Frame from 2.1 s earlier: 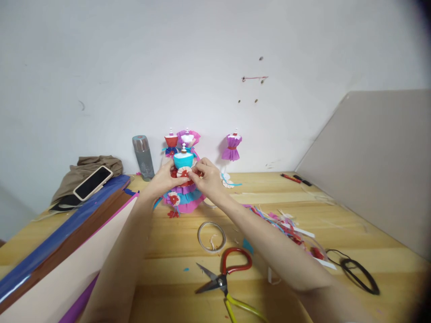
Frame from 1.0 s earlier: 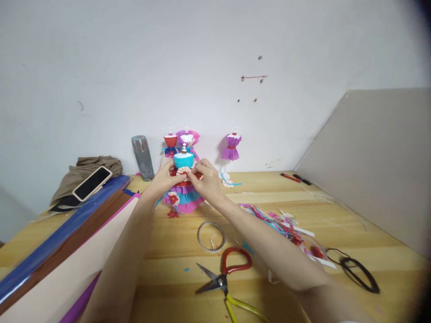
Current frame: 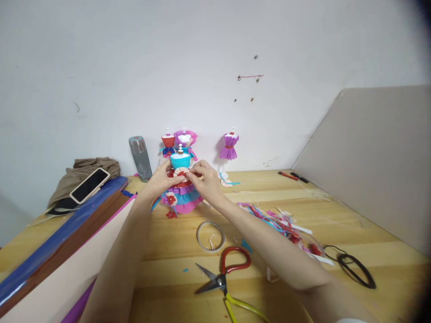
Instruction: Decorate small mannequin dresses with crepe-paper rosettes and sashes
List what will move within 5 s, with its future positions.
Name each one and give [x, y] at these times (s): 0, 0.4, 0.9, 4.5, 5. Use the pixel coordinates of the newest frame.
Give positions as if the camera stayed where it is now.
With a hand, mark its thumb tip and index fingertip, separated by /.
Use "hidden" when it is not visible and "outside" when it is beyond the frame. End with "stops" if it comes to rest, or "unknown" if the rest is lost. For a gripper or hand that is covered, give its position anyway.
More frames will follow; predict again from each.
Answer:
cream rosette with pink flower: [226, 182] [226, 182] [226, 182] hidden [223, 204]
right hand: [187, 172]/[187, 179] [191, 173]/[186, 175] [187, 174]/[188, 177] [230, 194]/[227, 193] [225, 200]/[226, 201]

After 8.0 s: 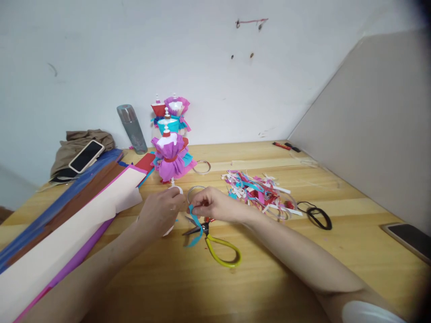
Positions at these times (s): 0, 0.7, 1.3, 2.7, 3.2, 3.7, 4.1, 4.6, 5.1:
turquoise crepe-paper strip: [199, 226] [201, 207] [186, 188] [186, 215] [186, 213] [180, 211] [183, 212] [203, 206] [187, 211]
right hand: [193, 214]/[202, 215] [196, 192]/[199, 190] [197, 188]/[199, 188] [192, 195]/[188, 197] [189, 201]/[186, 203] [188, 200]/[186, 193] [188, 200]/[190, 197] [207, 187]/[208, 186] [191, 201]/[193, 201]

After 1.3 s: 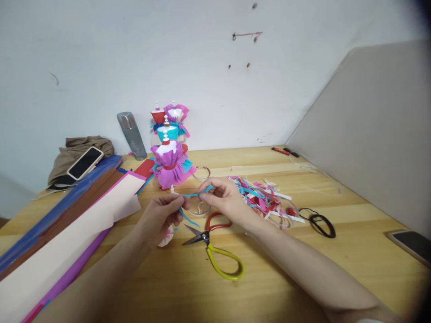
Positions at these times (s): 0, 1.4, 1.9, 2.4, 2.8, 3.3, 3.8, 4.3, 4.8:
turquoise crepe-paper strip: [185, 197] [186, 226] [186, 224] [179, 222] [182, 223] [203, 217] [187, 221] [174, 221] [173, 217]
left hand: [189, 199]/[188, 205] [195, 210]/[195, 219] [193, 211]/[196, 224] [192, 210]/[187, 220] [189, 206]/[188, 224] [162, 220]/[159, 222] [187, 216]/[187, 216] [183, 220]/[175, 227] [175, 221]/[169, 227]
right hand: [197, 197]/[199, 196] [192, 203]/[187, 205] [189, 210]/[186, 212] [188, 209]/[186, 202] [188, 209]/[190, 206] [206, 195]/[208, 195] [190, 210]/[192, 210] [201, 200]/[194, 201] [192, 202]/[181, 198]

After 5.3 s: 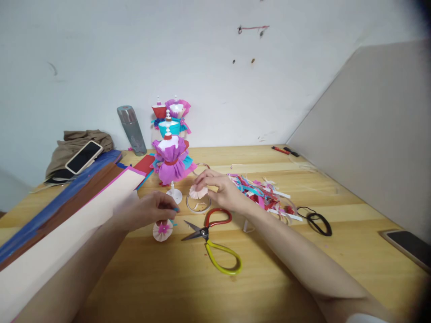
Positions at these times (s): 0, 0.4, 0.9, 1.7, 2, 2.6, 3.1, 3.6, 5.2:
cream rosette with red flower: [198, 191] [197, 201] [195, 201] [193, 206] [196, 215] [201, 231] [207, 247] [206, 246] [192, 219]
turquoise crepe-paper strip: [175, 210] [164, 209] [162, 211] [158, 215] stops
right hand: [201, 191]/[197, 195] [204, 198]/[202, 205] [204, 198]/[200, 207] [204, 198]/[196, 198] [190, 227]/[181, 226] [195, 236]/[193, 242] [195, 228]/[193, 229] [198, 221]/[202, 224] [202, 220]/[201, 222]

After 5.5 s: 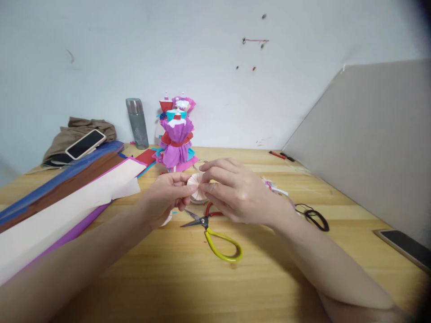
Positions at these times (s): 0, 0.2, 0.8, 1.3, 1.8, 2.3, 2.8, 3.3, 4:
cream rosette with red flower: [197, 187] [196, 185] [191, 180] [195, 184] [199, 186] [202, 182] [216, 150] [196, 130] [192, 127]
left hand: [203, 187]/[199, 187] [203, 184]/[196, 187] [199, 174]/[192, 178] [200, 178]/[193, 181] [200, 177]/[197, 189] [201, 177]/[203, 197] [184, 168]/[187, 204] [153, 119]/[150, 122] [162, 112]/[168, 120]
right hand: [208, 190]/[207, 196] [208, 189]/[208, 196] [207, 190]/[194, 186] [205, 192]/[192, 185] [205, 190]/[196, 188] [205, 190]/[200, 184] [220, 147]/[218, 139] [188, 133]/[189, 132] [184, 130]/[183, 130]

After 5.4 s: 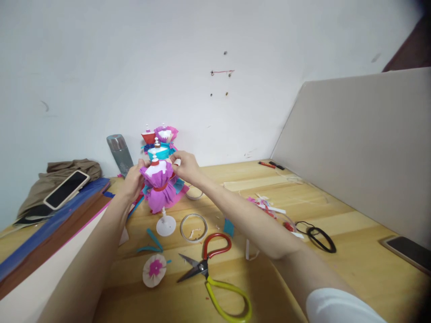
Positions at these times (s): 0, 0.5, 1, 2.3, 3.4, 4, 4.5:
right hand: [168, 164]/[170, 166] [169, 167]/[170, 168] [169, 167]/[168, 166] [181, 203]/[174, 198] [170, 270]/[156, 267] [205, 234]/[201, 240] [207, 229]/[203, 234]

